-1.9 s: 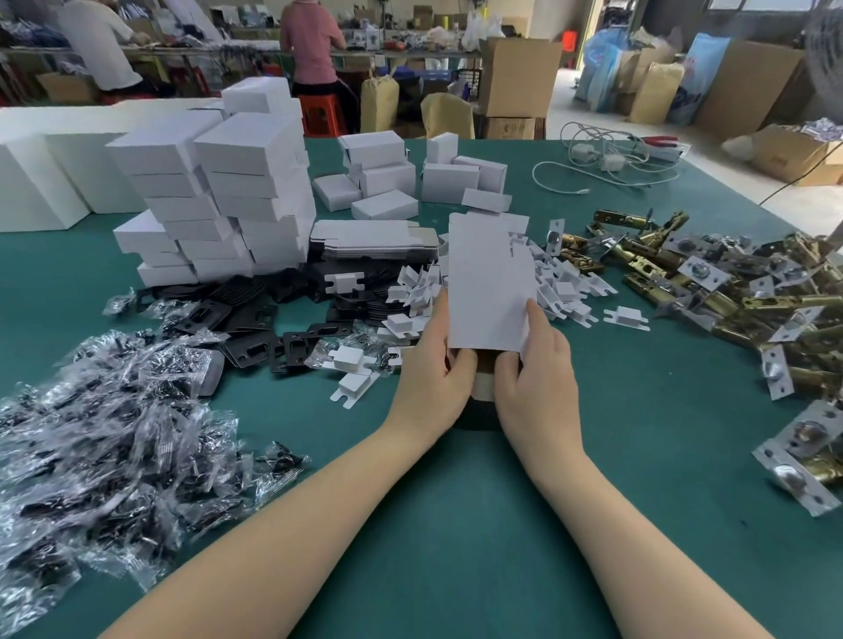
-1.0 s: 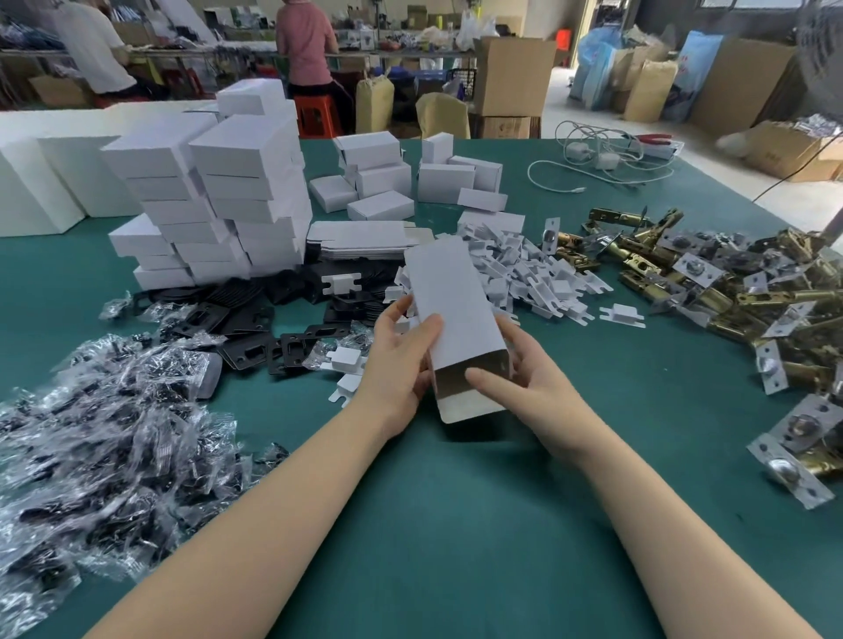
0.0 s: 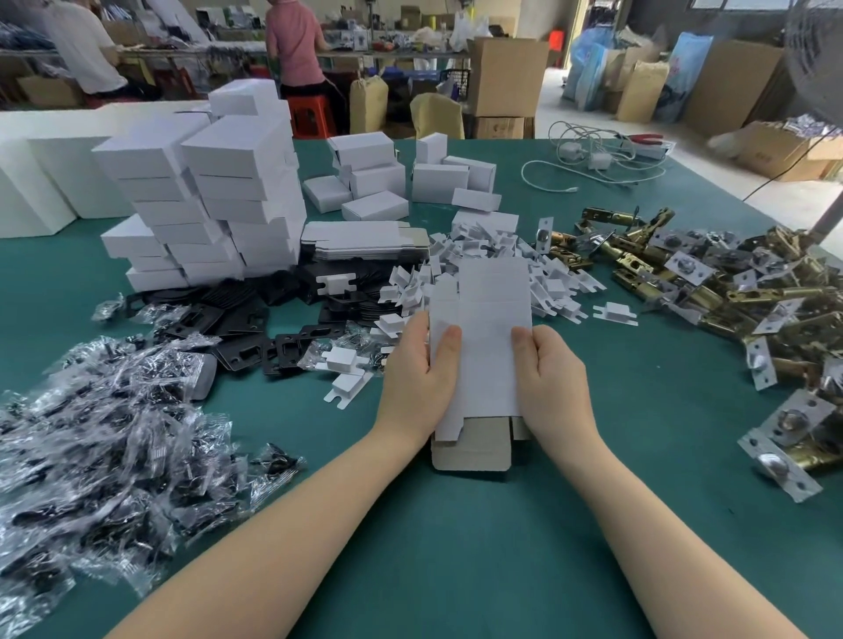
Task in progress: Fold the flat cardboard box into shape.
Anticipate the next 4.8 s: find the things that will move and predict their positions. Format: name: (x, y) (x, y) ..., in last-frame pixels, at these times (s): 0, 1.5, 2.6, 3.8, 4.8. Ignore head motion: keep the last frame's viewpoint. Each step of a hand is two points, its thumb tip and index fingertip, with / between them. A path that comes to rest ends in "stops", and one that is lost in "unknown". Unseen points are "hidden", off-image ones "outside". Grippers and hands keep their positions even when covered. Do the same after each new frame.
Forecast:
white cardboard box: (479, 356) (481, 334) (469, 326) (487, 335) (495, 349)
left hand: (458, 325)/(461, 319) (449, 331)/(460, 294) (450, 329)/(447, 308) (475, 344)/(490, 332) (502, 377)/(477, 298)
right hand: (518, 327)/(525, 366) (516, 335)/(501, 301) (505, 363)/(489, 341) (498, 339)/(502, 334) (533, 322)/(539, 284)

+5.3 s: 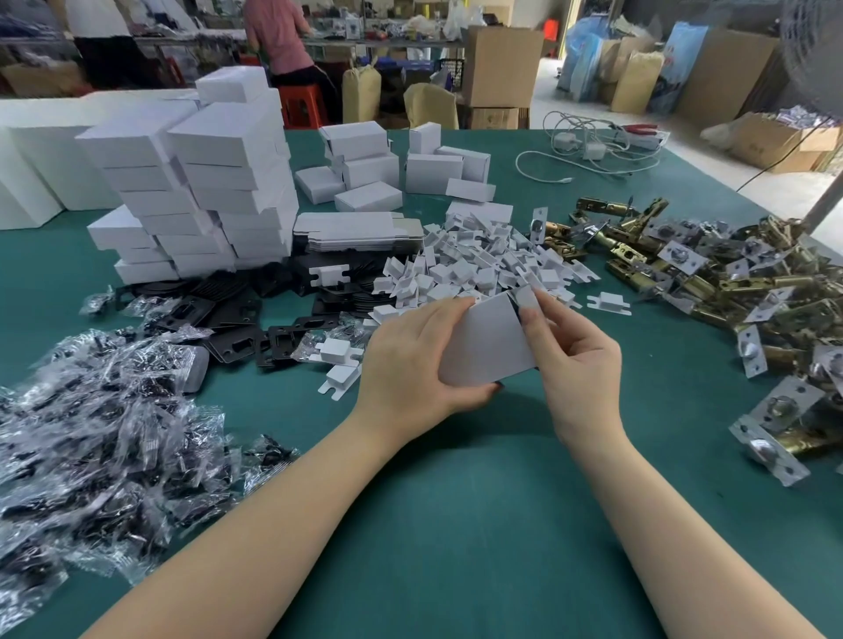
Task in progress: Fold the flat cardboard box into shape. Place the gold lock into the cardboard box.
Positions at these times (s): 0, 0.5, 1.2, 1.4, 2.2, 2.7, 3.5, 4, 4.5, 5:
white cardboard box: (485, 341) (475, 334) (473, 331) (472, 331) (469, 330) (473, 325) (509, 344) (471, 324) (479, 324) (496, 320)
left hand: (494, 382)/(463, 299) (489, 374)/(453, 290) (490, 367)/(451, 289) (490, 366)/(448, 285) (488, 366)/(444, 286) (496, 358)/(446, 285) (516, 411)/(486, 289) (476, 339)/(426, 284) (483, 372)/(468, 324) (474, 360)/(469, 330)
right hand: (525, 305)/(528, 288) (513, 318)/(505, 282) (517, 317)/(511, 292) (520, 317)/(510, 290) (512, 326)/(509, 297) (506, 324)/(523, 303) (561, 307)/(561, 293) (534, 310)/(512, 328) (526, 296)/(526, 291) (656, 274)/(670, 274)

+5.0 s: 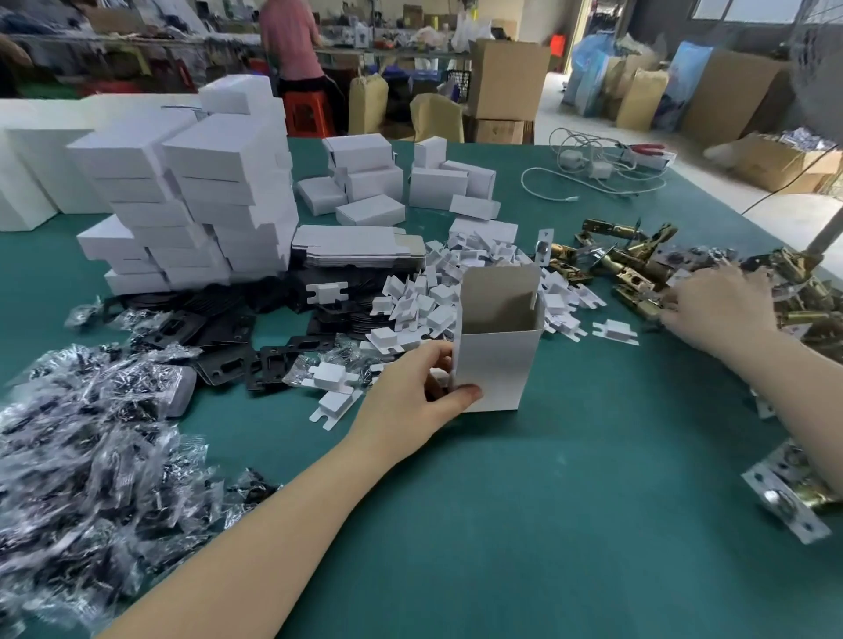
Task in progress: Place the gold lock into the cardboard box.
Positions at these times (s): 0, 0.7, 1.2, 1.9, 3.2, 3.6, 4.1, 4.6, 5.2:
white cardboard box: (498, 349) (488, 342) (454, 331) (440, 325) (444, 339) (442, 337) (448, 337) (448, 344) (445, 345)
gold lock latch: hidden hidden (641, 270) (446, 249) hidden hidden hidden hidden hidden
small white plastic piece: hidden hidden hidden hidden hidden hidden (505, 336) (526, 365) (477, 296)
left hand: (474, 391)/(469, 359) (470, 384)/(465, 353) (445, 367)/(434, 346) (428, 356)/(415, 331) (436, 389)/(424, 342) (435, 383)/(421, 324) (439, 385)/(428, 337) (437, 392)/(436, 344) (437, 393)/(439, 341)
right hand: (664, 302)/(678, 303) (630, 303)/(627, 298) (631, 282)/(635, 274) (450, 196)/(461, 185) (441, 393)/(449, 341) (515, 340)/(494, 308) (506, 340)/(506, 337) (517, 361)/(507, 351) (468, 305)/(473, 284)

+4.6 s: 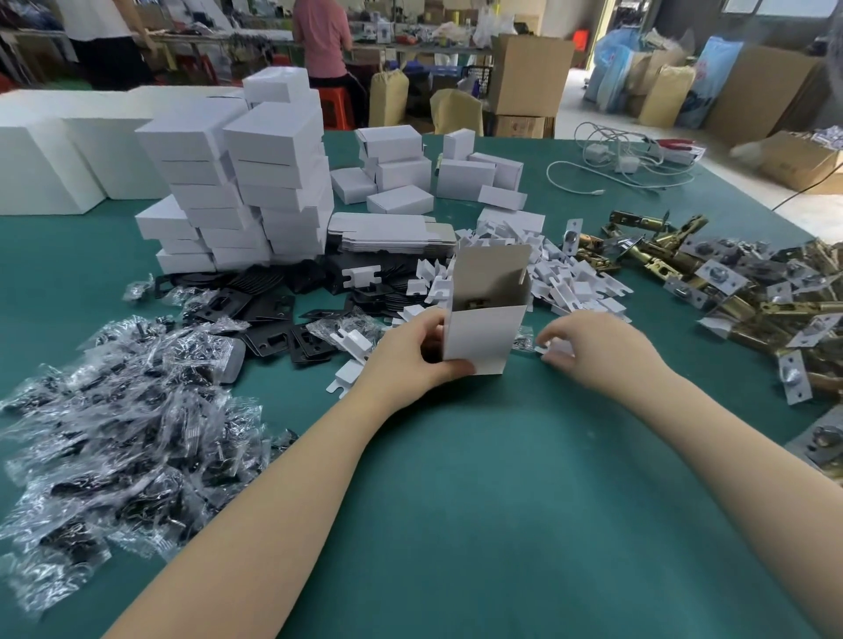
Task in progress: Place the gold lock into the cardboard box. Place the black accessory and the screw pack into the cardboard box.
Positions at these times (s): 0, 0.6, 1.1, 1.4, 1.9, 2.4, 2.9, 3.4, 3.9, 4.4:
small white plastic piece: (556, 348) (518, 274) hidden hidden hidden hidden hidden hidden hidden hidden
black strike plate: hidden hidden hidden hidden hidden hidden hidden (294, 315) (344, 258) (381, 241)
left hand: (471, 369)/(472, 323) (472, 369)/(475, 319) (461, 351)/(456, 295) (415, 264)/(419, 215) (286, 364)/(272, 323) (264, 336)/(263, 306) (281, 344)/(271, 307) (295, 309)/(290, 308) (332, 250)/(349, 232) (387, 234)/(387, 244)
right hand: (547, 343)/(537, 334) (508, 283)/(514, 263) (482, 345)/(531, 259) (484, 354)/(493, 297) (479, 350)/(484, 310) stops

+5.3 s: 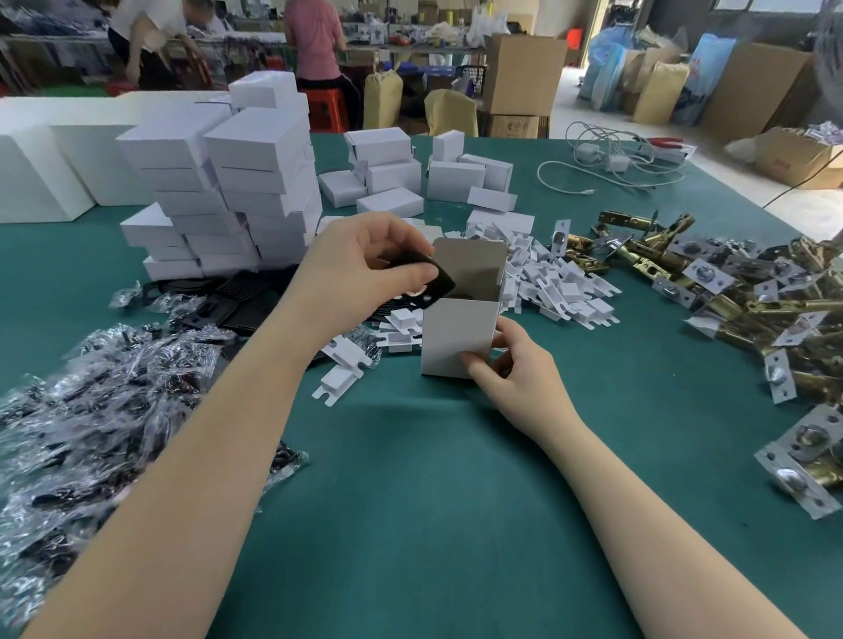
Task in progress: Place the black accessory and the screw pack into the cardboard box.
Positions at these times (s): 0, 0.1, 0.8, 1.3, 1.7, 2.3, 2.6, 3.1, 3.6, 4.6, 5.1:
black strike plate: (423, 279) (434, 265) (479, 276) (484, 291) hidden hidden hidden hidden hidden hidden hidden
clear screw pack: hidden hidden hidden hidden hidden hidden hidden hidden (187, 347) (313, 241) (403, 285)
left hand: (431, 270)/(431, 249) (434, 252)/(449, 228) (476, 265)/(496, 261) (476, 269)/(490, 280) (469, 270)/(490, 284) (452, 376)/(454, 333) (445, 378)/(450, 329) (226, 368)/(204, 313) (200, 341)/(192, 317) (314, 266)/(322, 238) (392, 314)/(420, 264)
right hand: (466, 356)/(472, 320) (465, 355)/(473, 318) (468, 343)/(474, 312) (468, 345)/(473, 315) (468, 345)/(472, 315) (453, 364)/(463, 327) (453, 366)/(468, 334) stops

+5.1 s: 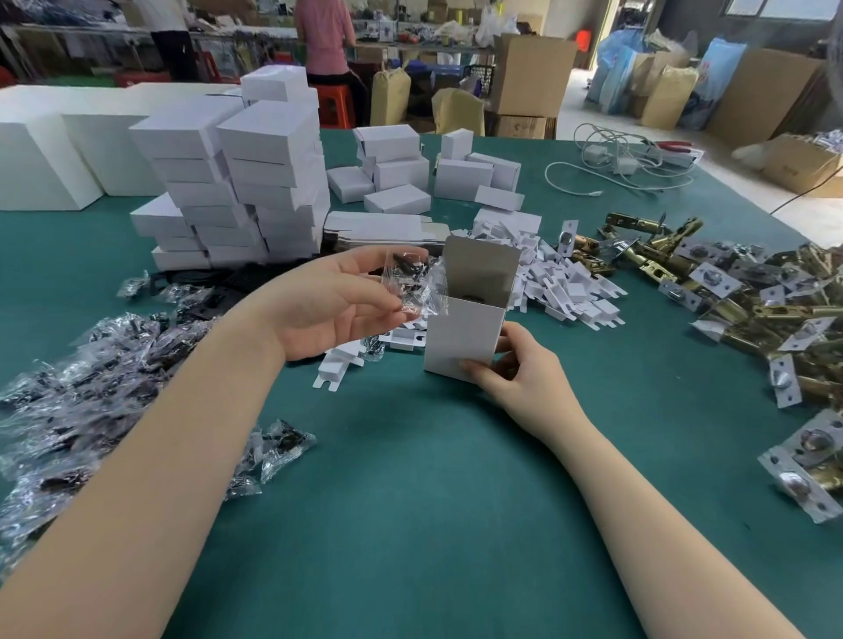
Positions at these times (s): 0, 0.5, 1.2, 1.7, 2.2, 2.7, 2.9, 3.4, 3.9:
white cardboard box: (468, 321) (467, 321) (469, 328) (466, 327) (470, 320) (486, 331) (487, 333) (486, 336) (483, 350)
clear screw pack: (412, 279) (421, 279) (493, 271) (480, 300) hidden hidden hidden hidden hidden
left hand: (401, 308)/(429, 259) (411, 273)/(423, 268) (489, 288)/(482, 276) (471, 275)/(486, 281) (449, 295)/(437, 259) (460, 322)/(453, 265) (458, 322)/(474, 284) (460, 297)/(461, 273) (466, 325)/(468, 306)
right hand: (462, 364)/(473, 335) (462, 364)/(474, 336) (462, 364)/(477, 336) (461, 365)/(475, 333) (465, 363)/(476, 317) (509, 326)/(528, 281) (510, 326)/(511, 288) (521, 301)/(535, 261) (513, 322)/(520, 314)

